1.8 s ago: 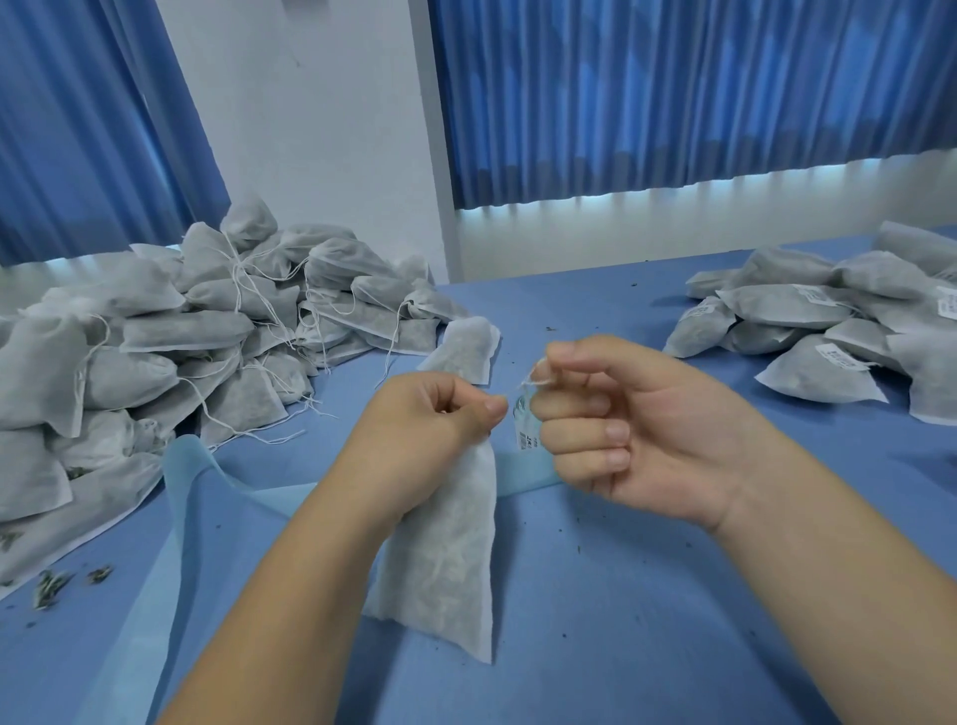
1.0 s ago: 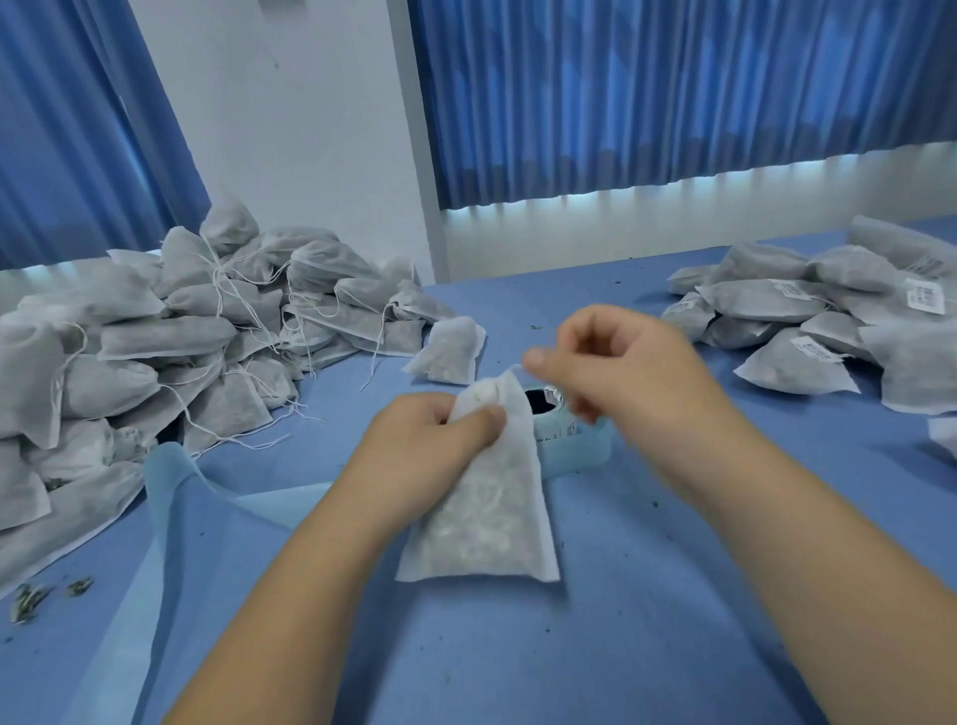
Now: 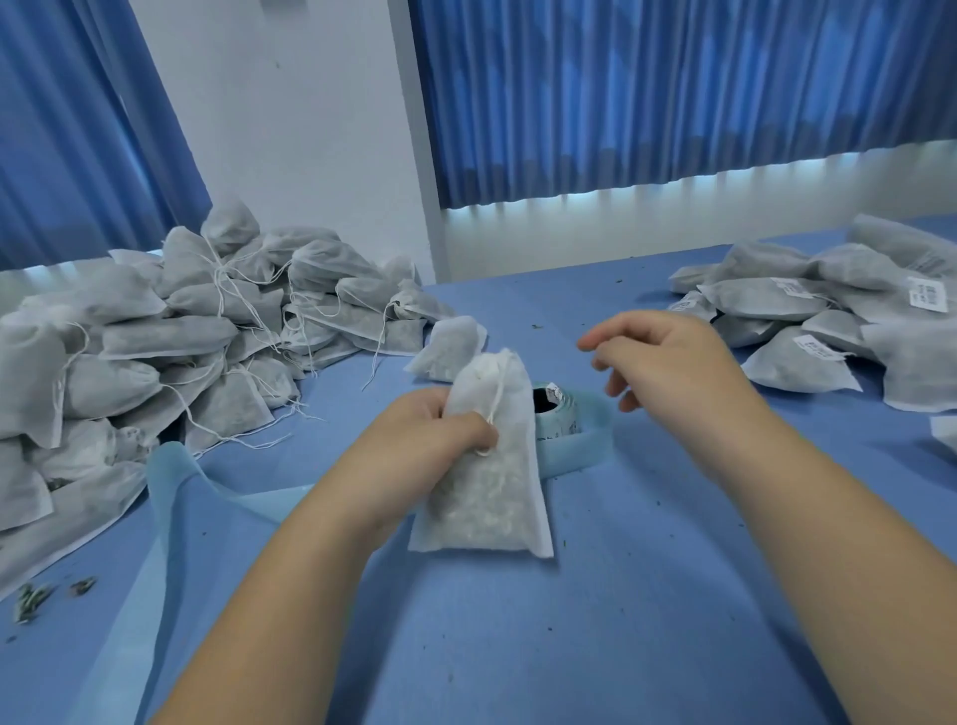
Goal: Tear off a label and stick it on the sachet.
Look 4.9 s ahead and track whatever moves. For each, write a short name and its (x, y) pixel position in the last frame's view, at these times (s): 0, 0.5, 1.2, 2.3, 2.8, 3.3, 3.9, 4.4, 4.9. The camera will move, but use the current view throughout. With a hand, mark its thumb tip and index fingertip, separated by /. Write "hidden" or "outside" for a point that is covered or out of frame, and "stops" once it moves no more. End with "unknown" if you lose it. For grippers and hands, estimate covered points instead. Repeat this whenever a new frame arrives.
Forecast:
white drawstring sachet: (486, 466) (487, 524) (499, 501) (479, 514) (481, 517) (476, 519) (468, 522) (459, 519) (520, 511)
label roll with blue backing strip: (552, 414) (544, 415) (556, 430) (536, 432) stops
white barcode label: hidden hidden hidden hidden hidden (567, 457) (588, 467) (595, 441) (520, 340)
left hand: (495, 440)/(497, 439) (495, 464)/(482, 470) (498, 439)/(506, 440) (477, 450)/(485, 461) (480, 451)/(497, 462) (476, 457)/(483, 466) (470, 460)/(473, 472) (463, 456)/(474, 469) (521, 446)/(557, 416)
right hand: (602, 351)/(574, 347) (591, 404)/(547, 385) (525, 439)/(545, 438) (537, 460)/(533, 448) (554, 446)/(551, 456) (583, 459)/(575, 441) (607, 466)/(570, 464) (616, 441)/(576, 433) (544, 369)/(504, 352)

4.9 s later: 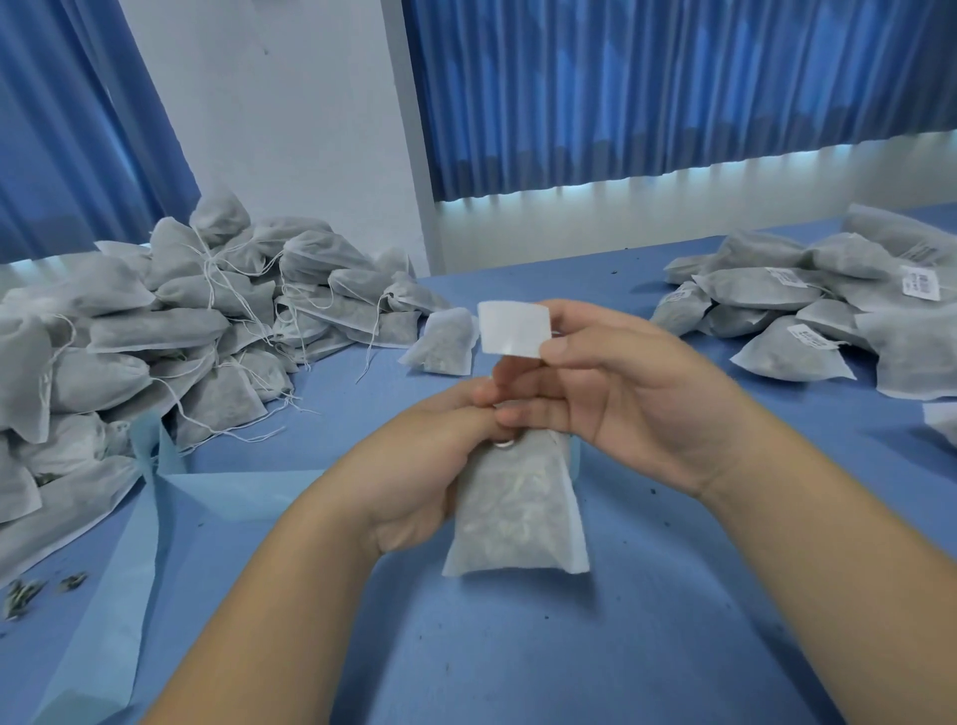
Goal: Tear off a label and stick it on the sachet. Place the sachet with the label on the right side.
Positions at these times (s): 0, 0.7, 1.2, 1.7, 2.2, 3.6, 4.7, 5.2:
white drawstring sachet: (516, 501) (503, 458) (493, 445) (515, 411) (533, 431) outside hidden hidden
white drawstring sachet: (156, 330) (156, 330) (156, 330) (156, 330) (156, 330) (156, 330) (156, 330) (130, 317)
white barcode label: (514, 329) (488, 374) (496, 379) (504, 384) (515, 390) outside hidden hidden
left hand: (517, 435)/(552, 406) (497, 422)/(552, 390) (497, 389)/(550, 378) (503, 386)/(522, 367) (540, 394)/(544, 405) (696, 318)/(703, 295) (198, 354)/(197, 351) (187, 322)/(185, 327)
right hand: (539, 357)/(499, 340) (527, 375)/(492, 376) (539, 414)/(459, 402) (502, 381)/(510, 364) (519, 360)/(540, 399) (824, 265)/(835, 262) (360, 414)/(350, 423) (374, 398)/(355, 403)

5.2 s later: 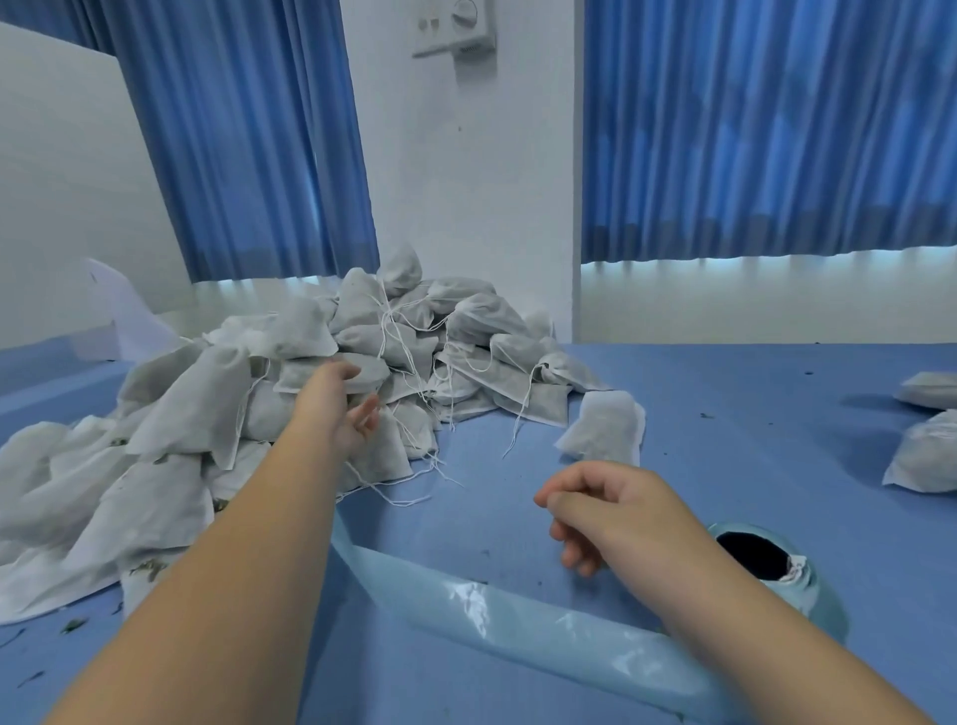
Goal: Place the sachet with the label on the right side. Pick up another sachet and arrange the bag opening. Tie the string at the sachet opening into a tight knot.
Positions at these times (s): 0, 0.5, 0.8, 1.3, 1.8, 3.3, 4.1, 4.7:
white drawstring sachet: (335, 375) (362, 383) (496, 397) (766, 478) (752, 526) outside hidden outside
left hand: (362, 372)/(357, 374) (373, 375)/(369, 373) (462, 388)/(466, 378) (617, 448)/(631, 424) (668, 507)/(669, 403) (731, 517)/(751, 589) (708, 487)/(708, 528) (742, 549)/(732, 613)
right hand: (551, 503)/(533, 507) (550, 501)/(531, 506) (613, 439)/(598, 431) (689, 462)/(673, 451) (671, 471)/(671, 520) (717, 464)/(733, 503) (694, 494)/(700, 525) (747, 565)/(723, 574)

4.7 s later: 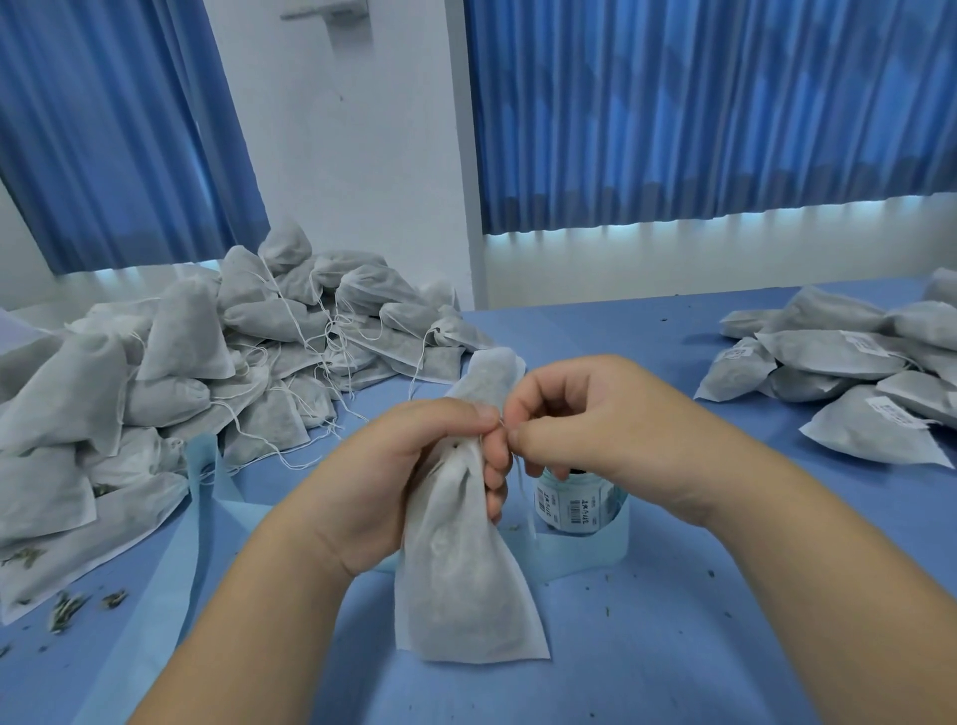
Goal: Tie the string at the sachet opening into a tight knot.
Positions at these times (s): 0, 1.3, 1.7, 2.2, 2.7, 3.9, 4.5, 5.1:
white drawstring sachet: (461, 561) (455, 552) (453, 557) (470, 527) (451, 580) (445, 564) (433, 560) (422, 559)
left hand: (503, 434)/(497, 480) (517, 415)/(518, 429) (515, 402)/(514, 433) (517, 404)/(525, 418) (512, 416)/(514, 456) (521, 416)/(512, 443) (504, 418)/(499, 450) (493, 416)/(479, 449)
right hand: (517, 448)/(500, 456) (521, 427)/(527, 416) (516, 420)/(507, 414) (517, 426)/(516, 443) (509, 431)/(508, 447) (504, 427)/(519, 452) (529, 382)/(546, 378) (552, 399)/(541, 421)

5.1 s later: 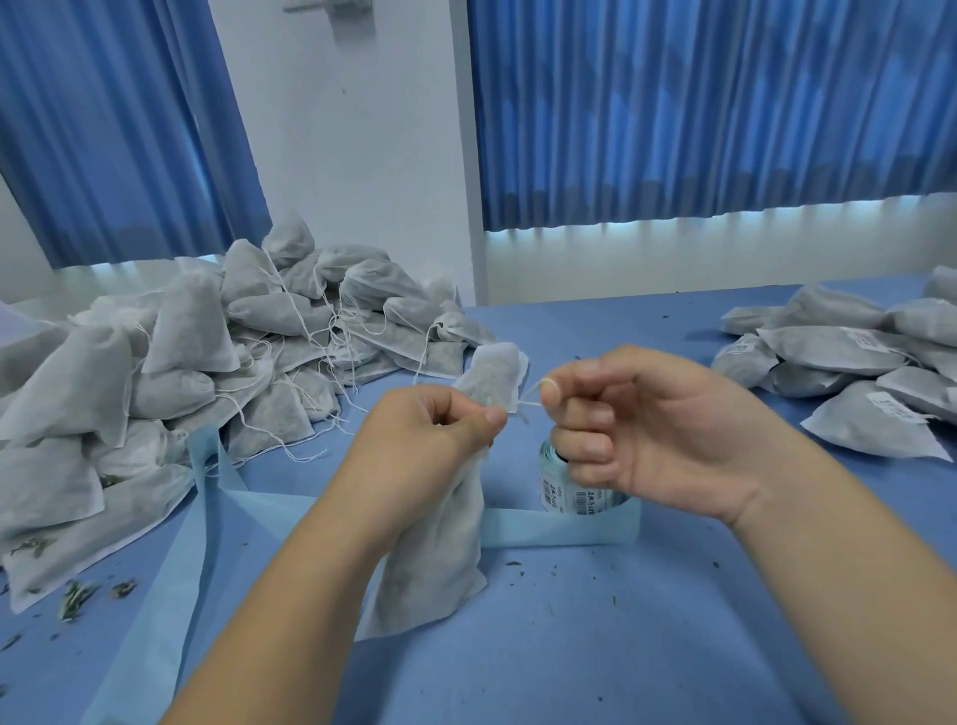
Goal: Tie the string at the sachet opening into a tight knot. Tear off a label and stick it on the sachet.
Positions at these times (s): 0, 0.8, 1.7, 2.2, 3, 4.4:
white drawstring sachet: (434, 546) (481, 473) (480, 454) (545, 543) (489, 511) (510, 522)
label roll with blue backing strip: (580, 480) (580, 480) (580, 480) (618, 488) (582, 464) (579, 445)
left hand: (501, 408)/(488, 439) (506, 405)/(491, 454) (476, 423)/(485, 427) (552, 495)/(551, 497) (493, 471)/(492, 469) (514, 492)/(525, 497)
right hand: (564, 388)/(553, 410) (591, 328)/(595, 339) (600, 359)/(568, 348) (584, 429)/(624, 466) (580, 489)/(572, 476) (578, 493)/(561, 483)

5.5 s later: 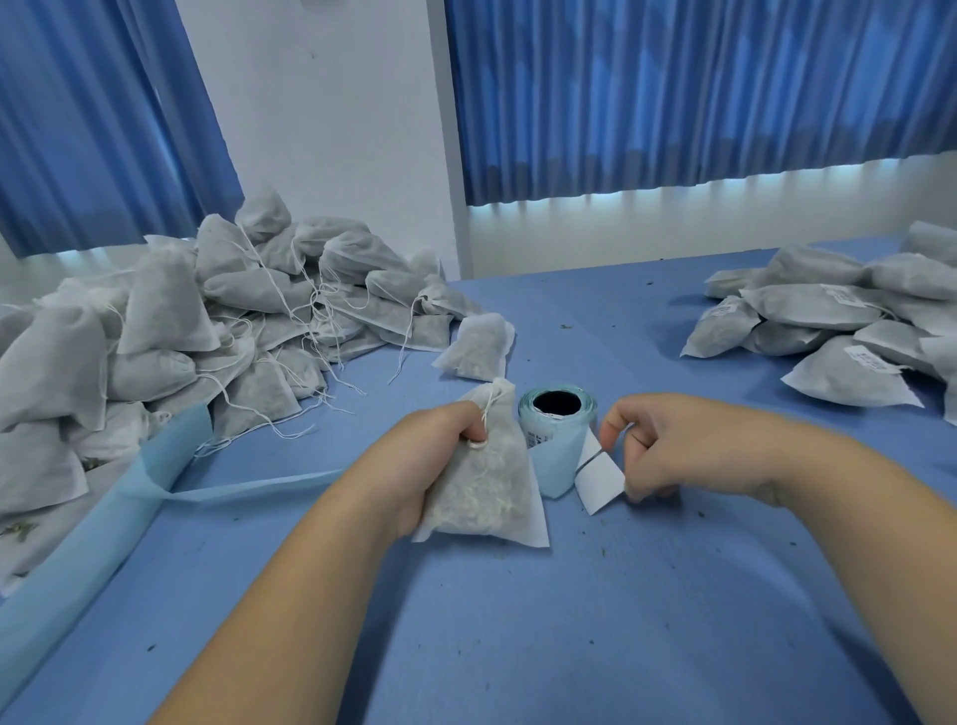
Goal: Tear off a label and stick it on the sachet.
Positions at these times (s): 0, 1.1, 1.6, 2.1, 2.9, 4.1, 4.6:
white drawstring sachet: (486, 475) (525, 484) (515, 465) (507, 443) (541, 469) (535, 412) (560, 419)
white barcode label: (600, 483) (584, 483) (580, 485) (612, 395) (528, 382) (528, 389) (555, 394)
left hand: (482, 444)/(489, 448) (522, 445)/(537, 453) (510, 437)/(548, 430) (501, 410)/(526, 405) (541, 423)/(595, 406) (544, 387)/(547, 375) (547, 374)/(559, 388)
right hand: (631, 495)/(597, 463) (596, 480)/(560, 466) (571, 491)/(554, 494) (645, 424)/(589, 396) (578, 381)/(534, 377) (545, 362)/(553, 326) (550, 371)/(539, 389)

